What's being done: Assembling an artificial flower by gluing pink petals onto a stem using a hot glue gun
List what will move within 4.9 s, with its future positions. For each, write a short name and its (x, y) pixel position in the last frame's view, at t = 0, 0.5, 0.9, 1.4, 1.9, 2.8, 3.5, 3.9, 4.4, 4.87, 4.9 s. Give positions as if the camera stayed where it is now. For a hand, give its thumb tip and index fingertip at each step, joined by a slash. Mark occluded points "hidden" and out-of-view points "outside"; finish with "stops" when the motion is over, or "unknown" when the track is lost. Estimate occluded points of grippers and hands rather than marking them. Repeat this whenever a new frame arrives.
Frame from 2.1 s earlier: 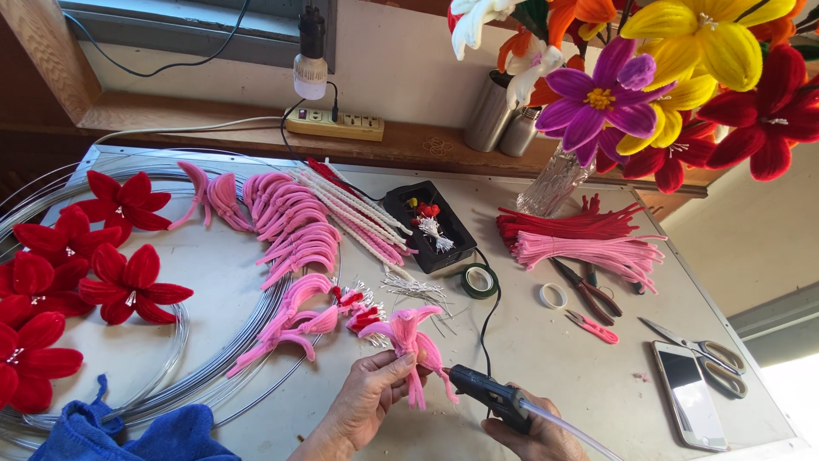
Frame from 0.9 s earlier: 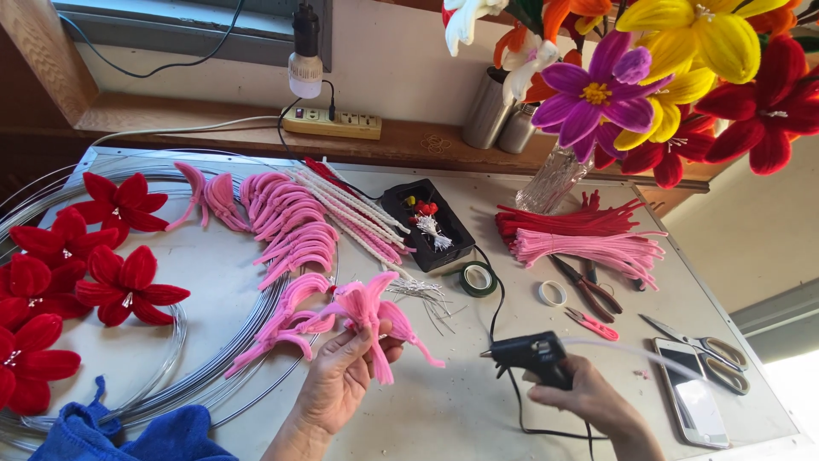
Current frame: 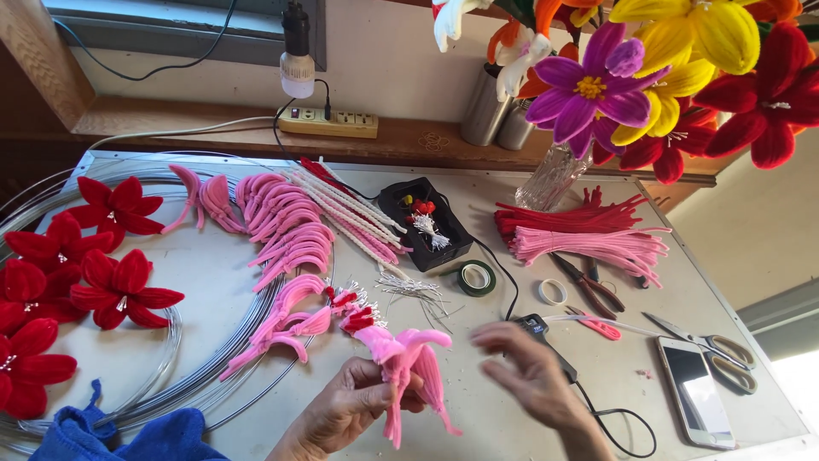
pink pipe-cleaner flower: (394, 353) (387, 349) (394, 363) (389, 357) (387, 318) (415, 338) (417, 340) (420, 337) (422, 340) (399, 335) (395, 332)
pink pipe-cleaner petal: (431, 378) (428, 380) (475, 356) (485, 362) (460, 360) (447, 358) (447, 358) (447, 357) hidden hidden hidden
left hand: (401, 389)/(424, 387) (396, 394)/(412, 380) (396, 358)/(396, 335) (388, 346)/(384, 331) (398, 348)/(414, 334) (417, 367)/(431, 363) (418, 370)/(430, 374) (421, 375)/(434, 364) (426, 386)/(416, 383) (417, 374)/(425, 348) (414, 373)/(421, 346)
right hand: (484, 364)/(474, 346) (433, 380)/(431, 377) (484, 353)/(475, 349) (494, 357)/(486, 351) (471, 357)/(468, 347) (449, 366)/(441, 353) (449, 365)/(442, 353) (448, 363)/(446, 352) (443, 368)/(444, 362) (441, 367)/(452, 365) (440, 363)/(442, 367)

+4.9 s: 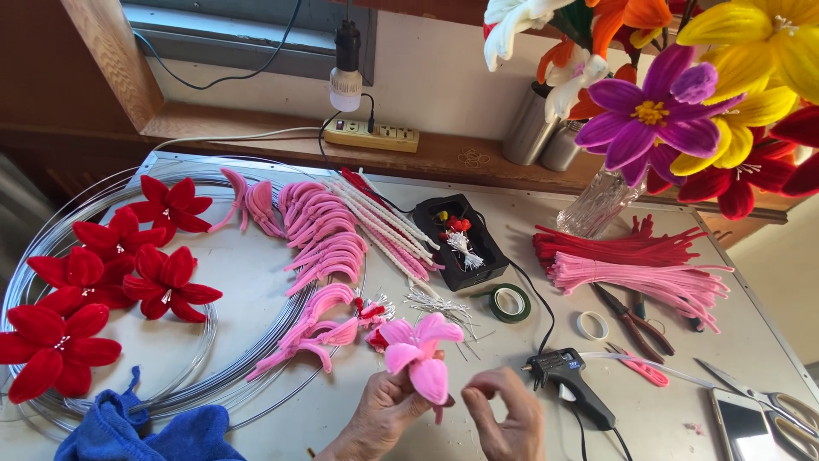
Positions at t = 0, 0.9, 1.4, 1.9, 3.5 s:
pink pipe-cleaner flower: (421, 351) (421, 361) (411, 369) (425, 397) (416, 380)
left hand: (437, 397)/(447, 369) (441, 406)/(453, 377) (428, 399)/(420, 369) (429, 388)/(426, 387) (430, 385)/(415, 356)
right hand: (466, 390)/(467, 393) (437, 409)/(418, 423) (432, 405)/(424, 402) (430, 412)/(435, 410) (443, 451)/(470, 429)

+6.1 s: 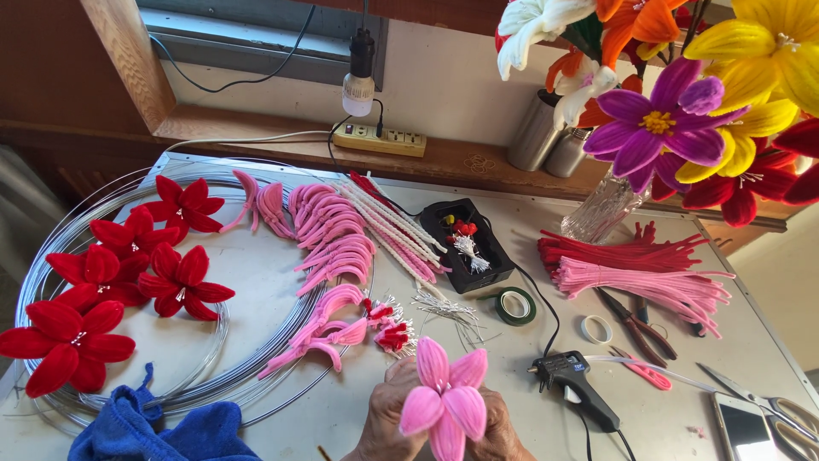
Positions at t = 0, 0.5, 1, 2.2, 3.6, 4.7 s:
pink pipe-cleaner flower: (443, 393) (443, 359) (430, 365) (416, 362) (447, 395) (453, 393)
left hand: (456, 407)/(447, 408) (459, 410)/(453, 380) (440, 394)/(440, 378) (432, 388)/(438, 373) (454, 401)/(451, 371) (445, 394)/(449, 387)

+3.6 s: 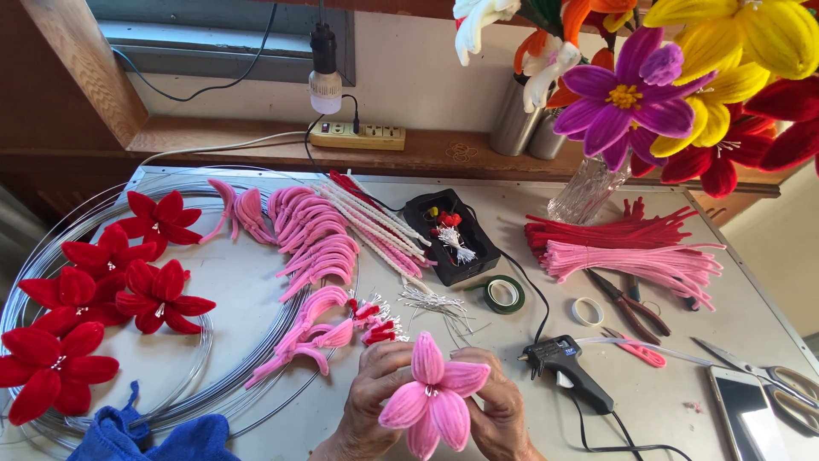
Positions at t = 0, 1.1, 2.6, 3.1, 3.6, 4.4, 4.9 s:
pink pipe-cleaner flower: (431, 391) (438, 388) (428, 393) (429, 395) (428, 415) (196, 312) (237, 290)
pink pipe-cleaner petal: (334, 336) (334, 336) (334, 336) (334, 336) (334, 336) (334, 336) (295, 313)
left hand: (438, 397)/(433, 366) (430, 390)/(433, 382) (429, 426)/(440, 410) (436, 436)/(435, 446) (413, 393)/(409, 383) (231, 324)/(230, 314) (265, 307)/(251, 301)
right hand: (444, 395)/(441, 379) (441, 403)/(441, 382) (440, 436)/(424, 428) (458, 423)/(441, 443) (441, 437)/(402, 424) (334, 358)/(331, 352) (306, 312)/(294, 299)

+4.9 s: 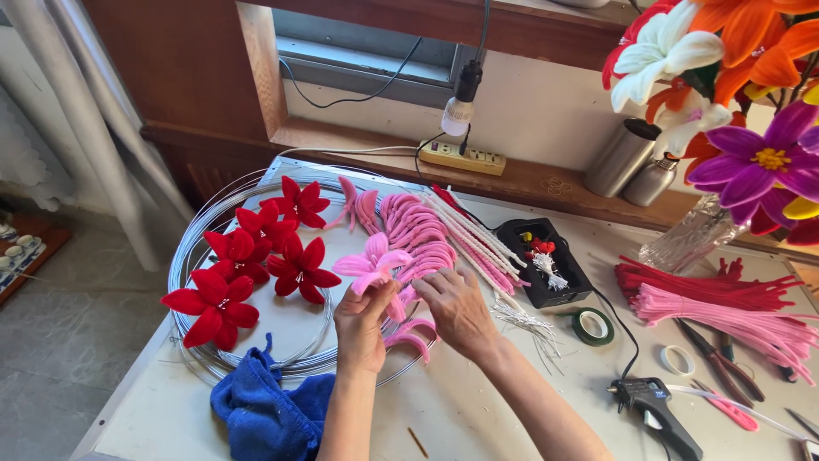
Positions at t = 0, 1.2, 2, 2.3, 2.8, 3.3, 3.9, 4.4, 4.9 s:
black hot glue gun: (651, 407) (651, 407) (641, 394) (646, 402) (630, 440) (600, 435) stops
pink pipe-cleaner flower: (374, 268) (501, 373) (485, 354) (489, 357) (503, 351) (515, 360) stops
pink pipe-cleaner petal: (407, 298) (558, 394) (511, 374) (516, 380) (531, 375) (542, 378) stops
left hand: (394, 286)/(383, 279) (515, 413)/(520, 394) (489, 383)/(488, 367) (496, 386)/(496, 378) (514, 380)/(522, 369) (529, 390)/(530, 382) stops
right hand: (423, 298)/(415, 285) (572, 411)/(573, 405) (645, 417)/(660, 407) (647, 424)/(659, 413) outside/(619, 433) (576, 450)/(584, 442) (575, 451)/(589, 450) (578, 450)/(575, 424) (578, 451)/(574, 424)

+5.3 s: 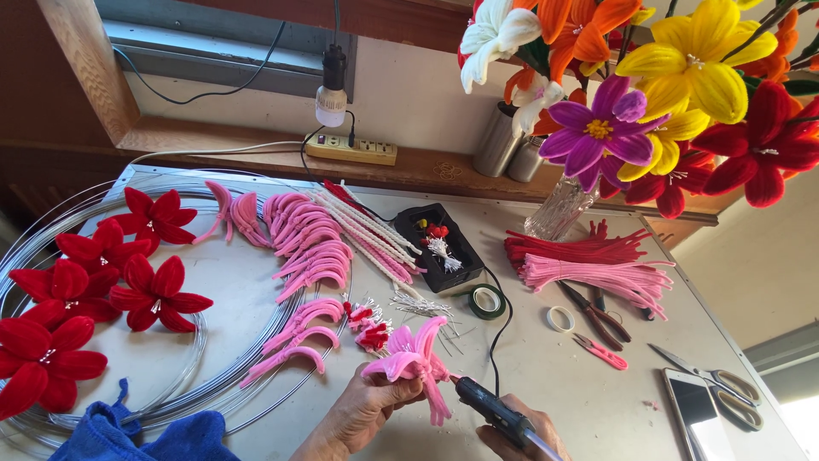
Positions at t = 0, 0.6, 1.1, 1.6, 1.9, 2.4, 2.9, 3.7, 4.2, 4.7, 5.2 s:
black hot glue gun: (494, 411) (504, 409) (521, 402) (540, 369) (530, 373) (537, 354) stops
pink pipe-cleaner flower: (409, 356) (415, 362) (383, 342) (376, 336) (383, 346) (378, 348) (392, 383) (393, 347) (415, 344) stops
pink pipe-cleaner petal: (439, 369) (443, 381) (417, 355) (411, 352) (418, 364) (416, 367) (432, 406) (463, 364) (458, 360) (452, 357) (451, 356)
left hand: (423, 383)/(424, 376) (426, 393)/(429, 385) (395, 370)/(407, 357) (385, 364)/(393, 347) (390, 379)/(395, 362) (382, 382)/(388, 366) (402, 423)/(399, 416) (410, 376)/(409, 372) (419, 369)/(422, 369) (425, 377)/(434, 361) (427, 375)/(432, 356)
right hand: (480, 431)/(482, 415) (490, 440)/(508, 405) (501, 439)/(501, 417) (520, 406)/(526, 397) (522, 405)/(534, 387) (534, 379)/(530, 375) (436, 377)/(418, 365) (469, 352)/(466, 338) (472, 357)/(476, 348) (460, 359)/(466, 355) (464, 358)/(463, 354)

